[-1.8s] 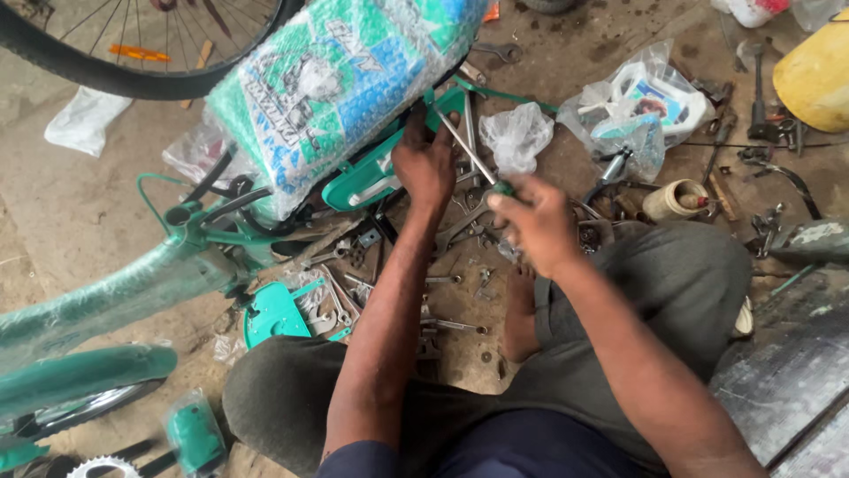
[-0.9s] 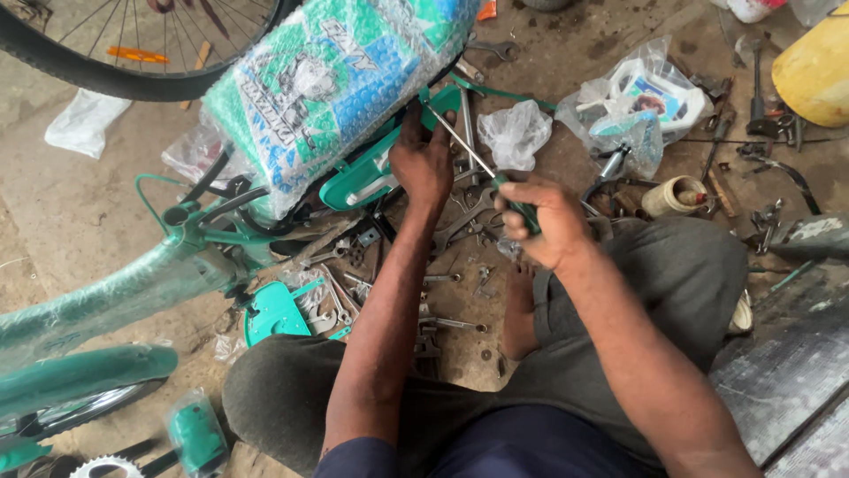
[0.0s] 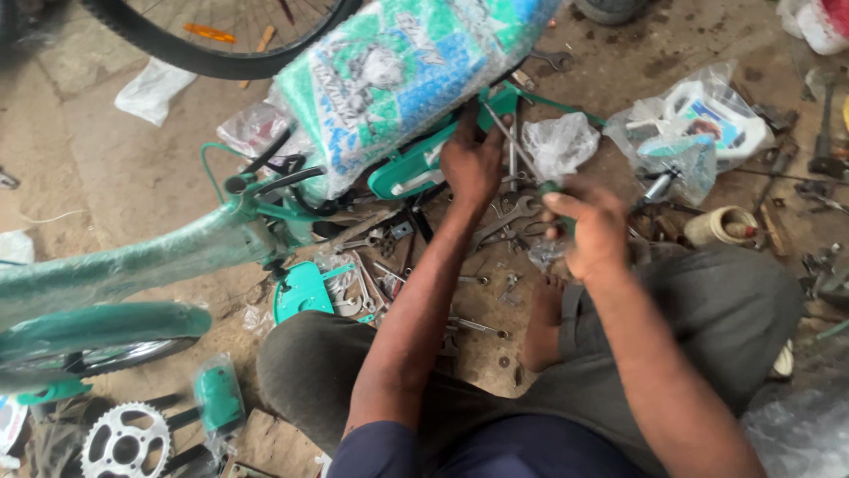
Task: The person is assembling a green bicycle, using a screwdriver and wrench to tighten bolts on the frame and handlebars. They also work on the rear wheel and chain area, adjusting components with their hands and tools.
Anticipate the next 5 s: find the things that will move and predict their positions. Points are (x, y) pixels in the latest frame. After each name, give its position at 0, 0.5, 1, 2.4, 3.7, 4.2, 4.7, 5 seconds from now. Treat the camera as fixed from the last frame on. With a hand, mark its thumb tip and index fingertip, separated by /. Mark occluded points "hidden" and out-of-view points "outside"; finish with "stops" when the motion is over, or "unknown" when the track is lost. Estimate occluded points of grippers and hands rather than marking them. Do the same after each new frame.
green-handled screwdriver: (531, 167) (535, 178) (533, 164) (524, 188) (474, 215) (461, 224) (462, 229) (464, 222)
left hand: (510, 113)/(472, 94) (511, 119)/(475, 97) (511, 122)/(474, 97) (505, 149)/(471, 102) (418, 156)/(404, 148) (422, 157)/(405, 147) stops
right hand: (555, 201)/(556, 187) (549, 202)/(538, 196) (546, 199)/(557, 180) (552, 205)/(538, 213) (488, 253)/(494, 225) (467, 257)/(472, 232) (478, 256)/(468, 239) (476, 253)/(480, 236)

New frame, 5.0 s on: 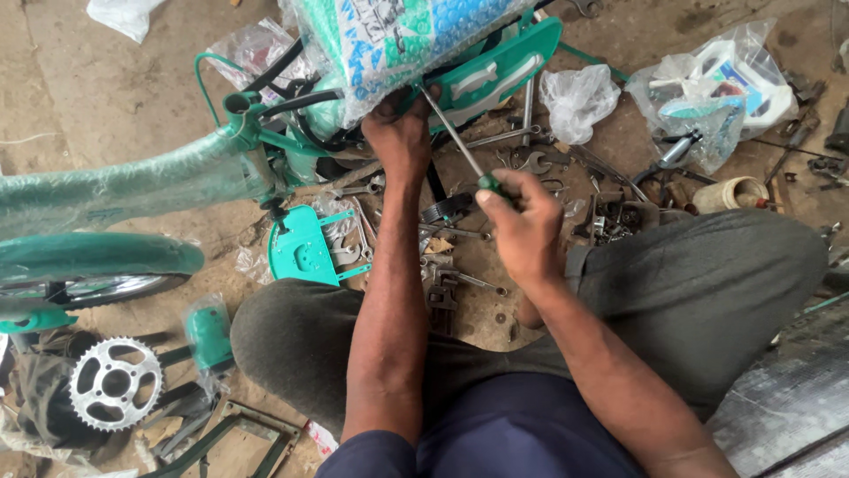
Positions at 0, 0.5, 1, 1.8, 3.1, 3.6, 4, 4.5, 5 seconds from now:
green-handled screwdriver: (475, 165) (475, 166) (470, 165) (467, 167) (471, 172) (458, 169) (465, 169) stops
right hand: (485, 198)/(490, 181) (479, 199)/(484, 172) (471, 204)/(479, 178) (470, 209)/(480, 179) (492, 197)/(484, 195) (470, 209)/(477, 182) (474, 209)/(484, 185) (475, 203)/(476, 192) (487, 202)/(481, 186)

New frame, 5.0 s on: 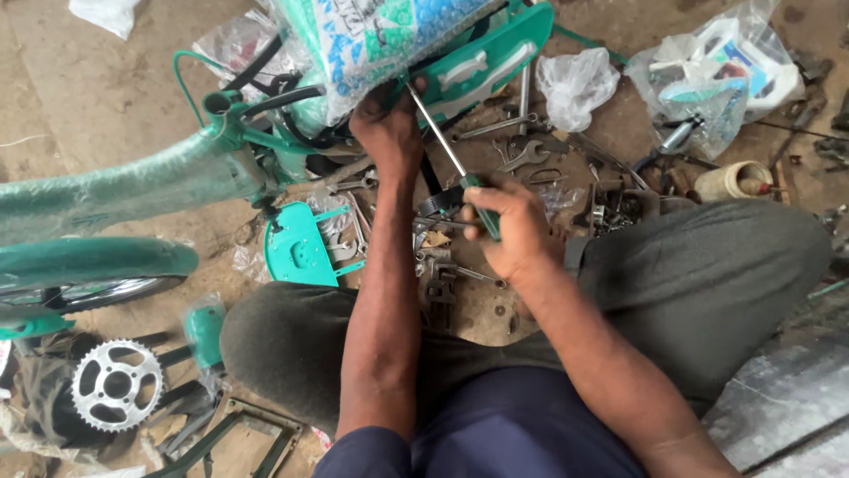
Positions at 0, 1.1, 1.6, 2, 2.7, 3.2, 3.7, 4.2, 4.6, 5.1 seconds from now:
green-handled screwdriver: (456, 163) (443, 173) (432, 172) (436, 180) (438, 179) (444, 165) (431, 189) (415, 206) hidden hidden
green bicycle in plastic wrap: (233, 129) (233, 129) (233, 129) (233, 129) (233, 129) (233, 129) (206, 144) (210, 142) (217, 147) (222, 139)
left hand: (419, 85)/(409, 81) (413, 91)/(404, 85) (403, 95)/(400, 103) (403, 101)/(395, 98) (403, 94)/(394, 89) (349, 148)/(339, 152) (333, 141)/(329, 152) (339, 141)/(331, 147) (345, 146)/(338, 148) (321, 145)/(313, 159)
right hand: (479, 195)/(473, 178) (461, 196)/(450, 186) (448, 205)/(444, 194) (466, 186)/(430, 192) (463, 185)/(429, 181) (462, 180)/(447, 184) (441, 204)/(436, 206) (428, 229)/(426, 223) (461, 222)/(457, 214) (461, 235)/(461, 230)

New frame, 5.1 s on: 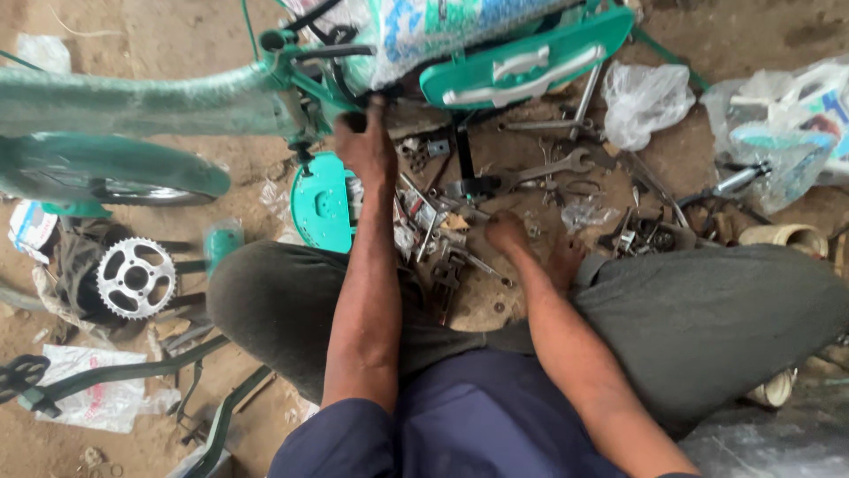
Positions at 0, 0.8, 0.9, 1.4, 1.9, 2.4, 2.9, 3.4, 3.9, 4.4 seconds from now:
green bicycle in plastic wrap: (283, 68) (278, 75) (276, 76) (271, 77) (289, 68) (275, 84) (279, 73) (316, 41) (415, 187) (366, 129)
left hand: (375, 103)/(363, 115) (365, 95)/(369, 114) (367, 100)/(365, 112) (382, 100)/(375, 106) (384, 99)/(375, 94) (407, 131)/(416, 113) (439, 118)/(441, 110) (459, 113)/(457, 103) (505, 214)/(507, 212) (481, 186)/(482, 179)
right hand: (487, 230)/(488, 225) (439, 236)/(433, 228) (429, 250)/(423, 243) (427, 257)/(421, 253) (465, 241)/(457, 237) (459, 240)/(447, 234) (434, 207)/(437, 208) (422, 204)/(426, 203) (430, 198)/(434, 199) (434, 197)/(437, 199)

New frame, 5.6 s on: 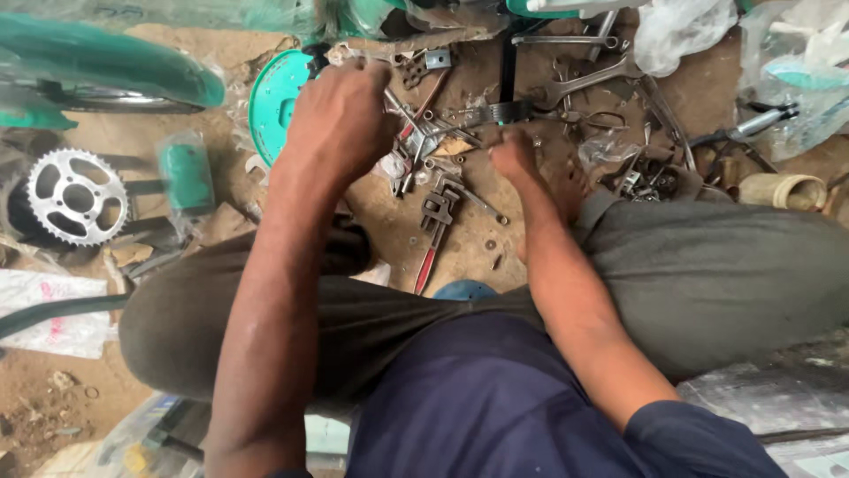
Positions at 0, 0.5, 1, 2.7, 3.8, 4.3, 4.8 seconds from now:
green bicycle in plastic wrap: (305, 7) (274, 6) (252, 54) outside outside outside outside
slim steel wrench: hidden hidden hidden hidden (441, 170) (429, 129) outside
left hand: (389, 115)/(382, 84) (424, 6)/(414, 11) (498, 88)/(499, 81) outside outside outside outside
right hand: (493, 151)/(497, 148) (456, 180)/(459, 177) (513, 200)/(515, 198) (465, 175)/(465, 170) (454, 182)/(454, 183) (442, 137)/(429, 135) outside

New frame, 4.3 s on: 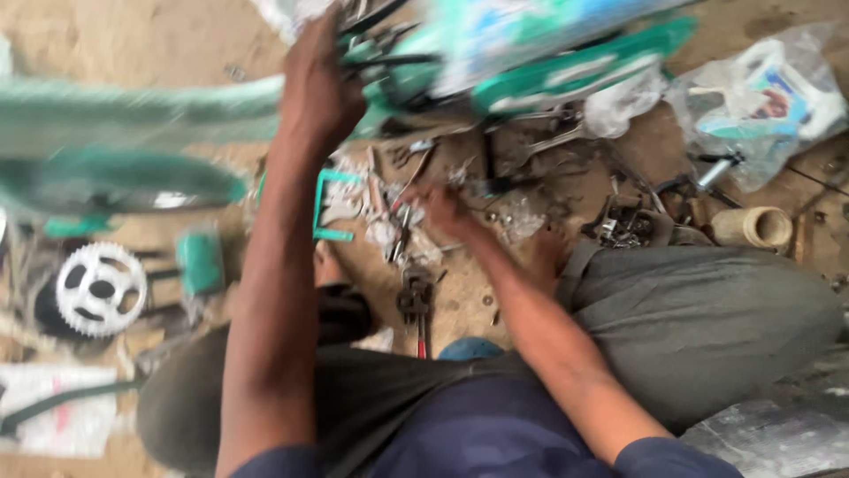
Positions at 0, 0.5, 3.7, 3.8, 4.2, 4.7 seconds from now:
green bicycle in plastic wrap: (332, 93) (364, 61) hidden hidden (347, 67) (363, 73)
teal plastic plate with two prongs: (318, 202) (318, 202) (270, 223) (279, 224) (275, 241) (282, 238)
slim steel wrench: (409, 199) outside hidden hidden (450, 30) (467, 44)
left hand: (342, 78)/(336, 18) (369, 58)/(348, 14) (316, 235)/(306, 246) (315, 241)/(309, 252) (331, 212)/(329, 208) (347, 217)/(344, 213)
right hand: (422, 207)/(409, 205) outside unknown

